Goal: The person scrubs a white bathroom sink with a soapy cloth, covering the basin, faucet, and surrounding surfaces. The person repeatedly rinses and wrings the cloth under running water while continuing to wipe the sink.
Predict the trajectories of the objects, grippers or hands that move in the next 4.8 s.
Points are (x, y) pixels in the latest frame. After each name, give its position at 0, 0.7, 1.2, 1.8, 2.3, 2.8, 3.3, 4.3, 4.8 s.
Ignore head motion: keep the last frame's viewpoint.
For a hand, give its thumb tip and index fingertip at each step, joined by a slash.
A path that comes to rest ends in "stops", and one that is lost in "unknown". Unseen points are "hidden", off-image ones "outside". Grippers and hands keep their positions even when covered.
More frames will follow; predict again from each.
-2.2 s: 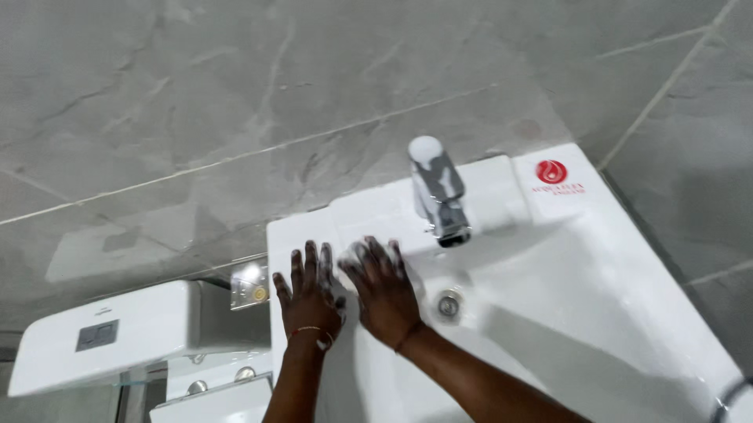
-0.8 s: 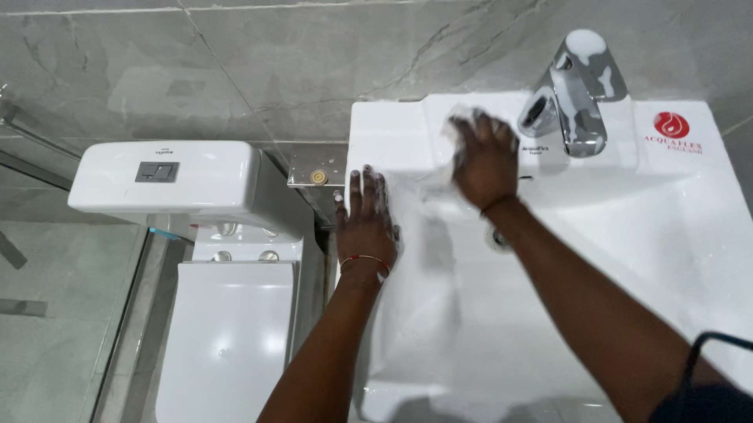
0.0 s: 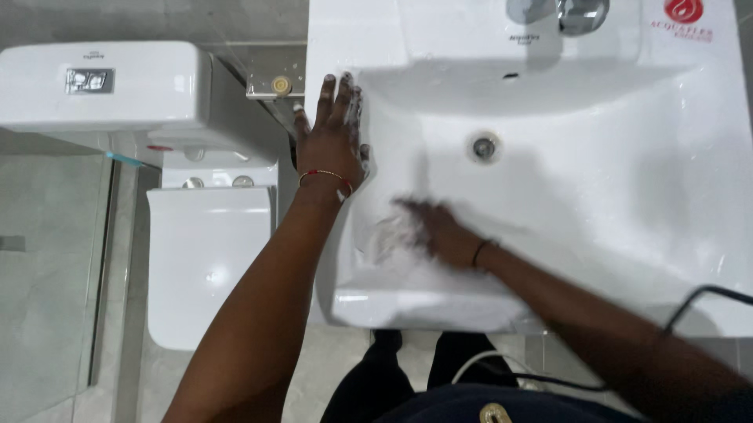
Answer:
soapy white cloth: (397, 236) (320, 157) (305, 143) (296, 97) (287, 25) (374, 123) (400, 208) (484, 188) (529, 149)
left hand: (359, 145)/(357, 90) (324, 190)/(315, 157) (341, 227)/(314, 190) (340, 223)/(312, 177) (338, 219)/(307, 177) (336, 197)/(334, 149) (354, 167)/(364, 143) (412, 214)/(411, 192) (390, 211)/(390, 189)
right hand: (410, 242)/(399, 198) (311, 207)/(306, 153) (324, 160)/(305, 142) (302, 115)/(298, 80) (292, 56)/(289, 28) (386, 153)/(385, 112) (433, 231)/(417, 205) (540, 186)/(557, 155) (526, 168)/(528, 143)

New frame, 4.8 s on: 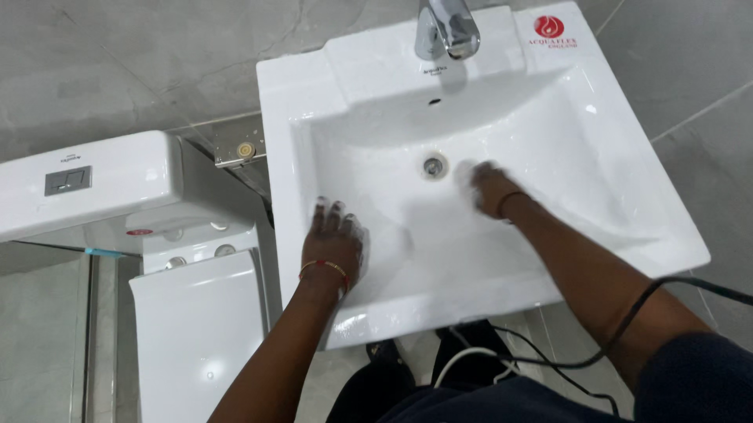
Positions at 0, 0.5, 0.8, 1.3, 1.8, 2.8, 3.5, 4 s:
soapy white cloth: (469, 179) (349, 233) (349, 168) (271, 207) (269, 219) (495, 170) (533, 227) (490, 274)
left hand: (358, 250)/(357, 232) (324, 222)/(321, 188) (313, 261)/(321, 230) (292, 261)/(281, 223) (324, 271)/(296, 245) (376, 245)/(371, 220) (389, 251)/(384, 233) (387, 258)/(381, 239)
right hand: (477, 197)/(474, 176) (370, 261)/(362, 216) (355, 205)/(352, 158) (310, 245)/(284, 204) (312, 232)/(288, 203) (479, 207)/(465, 182) (497, 250)/(495, 223) (477, 276)/(482, 253)

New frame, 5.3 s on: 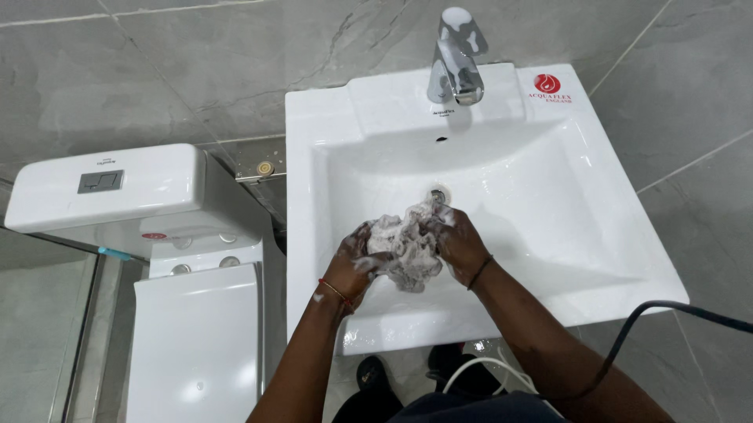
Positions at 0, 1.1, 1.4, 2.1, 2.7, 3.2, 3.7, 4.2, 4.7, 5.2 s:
soapy white cloth: (406, 243) (407, 231) (420, 214) (405, 199) (378, 205) (410, 231) (365, 181) (475, 222) (421, 251) (433, 195)
left hand: (382, 258)/(374, 221) (378, 224)/(384, 214) (391, 227)/(394, 204) (382, 234)/(384, 201) (339, 221)/(332, 214) (391, 205)/(379, 180) (344, 220)/(350, 210) (366, 209)/(365, 196) (410, 209)/(409, 196) (406, 214)/(404, 201)
right hand: (426, 217)/(416, 212) (441, 192)/(435, 185) (449, 200)/(449, 178) (434, 178)/(426, 175) (427, 195)/(424, 188) (403, 244)/(403, 204) (373, 217)/(365, 182) (492, 233)/(481, 206) (445, 265)/(433, 249) (445, 220)/(440, 195)

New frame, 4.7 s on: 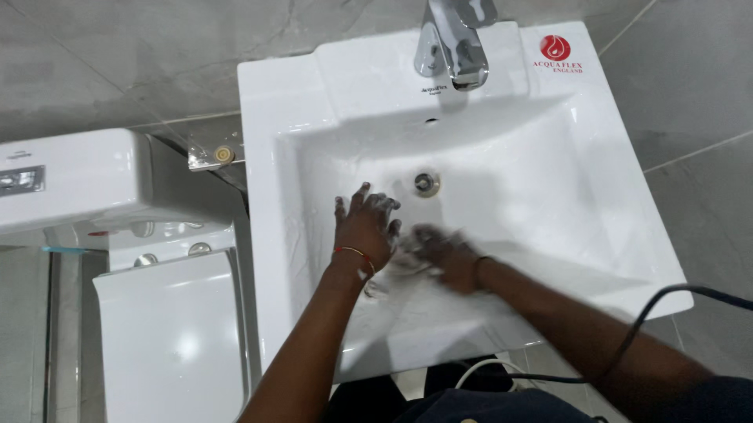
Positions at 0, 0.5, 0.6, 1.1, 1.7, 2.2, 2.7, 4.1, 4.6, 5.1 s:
soapy white cloth: (407, 258) (421, 194) (431, 211) (379, 268) (432, 149) (496, 117) (485, 144) hidden (283, 161) (255, 229)
left hand: (394, 226)/(393, 208) (389, 233)/(387, 215) (387, 232)/(385, 214) (386, 234)/(386, 214) (359, 250)/(356, 228) (352, 247)/(347, 225) (318, 174)/(317, 154) (357, 242)/(360, 224) (319, 225)/(323, 209) (313, 230)/(313, 209)
right hand: (434, 275)/(420, 254) (434, 224)/(430, 193) (465, 225)/(448, 199) (373, 287)/(366, 254) (394, 158)/(424, 157) (444, 125)/(464, 119) (463, 140)/(464, 118) (336, 253)/(336, 230) (286, 229)/(283, 197) (269, 282)/(261, 247)

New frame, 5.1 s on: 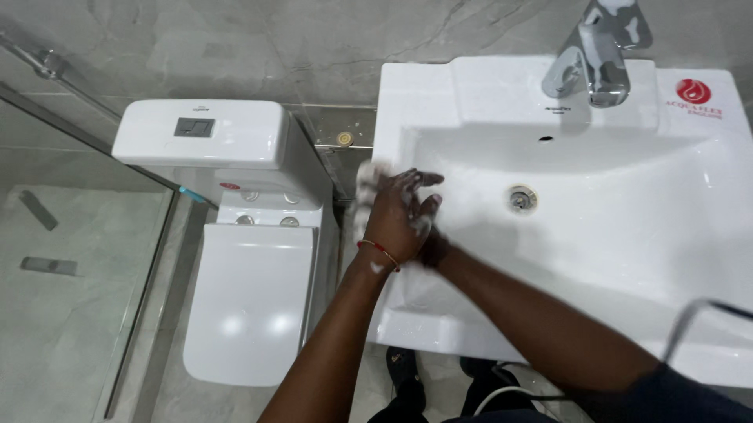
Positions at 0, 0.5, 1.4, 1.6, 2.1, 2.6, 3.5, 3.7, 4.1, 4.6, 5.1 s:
soapy white cloth: (367, 194) (494, 248) (550, 190) (529, 277) (548, 279) (599, 111) (682, 87) (617, 107) (614, 108) (429, 121) (584, 159)
left hand: (429, 197)/(431, 180) (450, 239)/(452, 218) (541, 225)/(544, 214) (553, 222)/(557, 211) (563, 229)/(572, 215) (522, 159)/(517, 114) (537, 172)/(523, 104) (536, 173)/(525, 104) (529, 176)/(529, 106) (435, 166)/(426, 141) (422, 170)/(422, 117)
right hand: (369, 241)/(367, 210) (513, 249)/(517, 219) (530, 224)/(536, 198) (544, 272)/(530, 253) (529, 281)/(523, 264) (598, 138)/(624, 105) (664, 98)/(697, 88) (605, 126)/(631, 104) (589, 124)/(615, 100) (441, 144)/(441, 119) (600, 174)/(586, 148)

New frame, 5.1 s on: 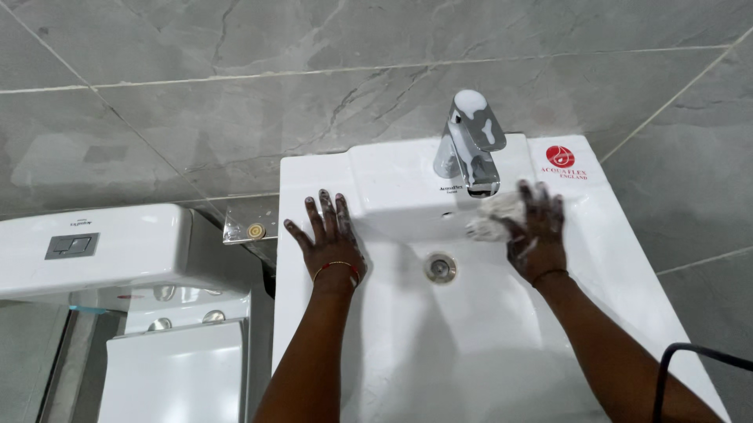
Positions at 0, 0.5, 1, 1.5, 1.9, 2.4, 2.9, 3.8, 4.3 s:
soapy white cloth: (497, 217) (396, 228) (316, 177) (393, 260) (426, 196) (504, 144) (550, 150) (464, 213) (492, 137)
left hand: (344, 248)/(337, 195) (346, 267)/(342, 203) (336, 301)/(305, 245) (334, 287)/(290, 236) (385, 248)/(359, 195) (459, 253)/(452, 201) (454, 247)/(449, 204) (407, 239)/(413, 181) (406, 235)/(411, 176)
right hand: (513, 231)/(496, 208) (385, 235)/(391, 226) (318, 203)/(313, 165) (403, 279)/(398, 255) (441, 219)/(447, 193) (512, 158)/(518, 132) (554, 178)/(566, 155) (469, 207)/(474, 186) (474, 160)/(493, 127)

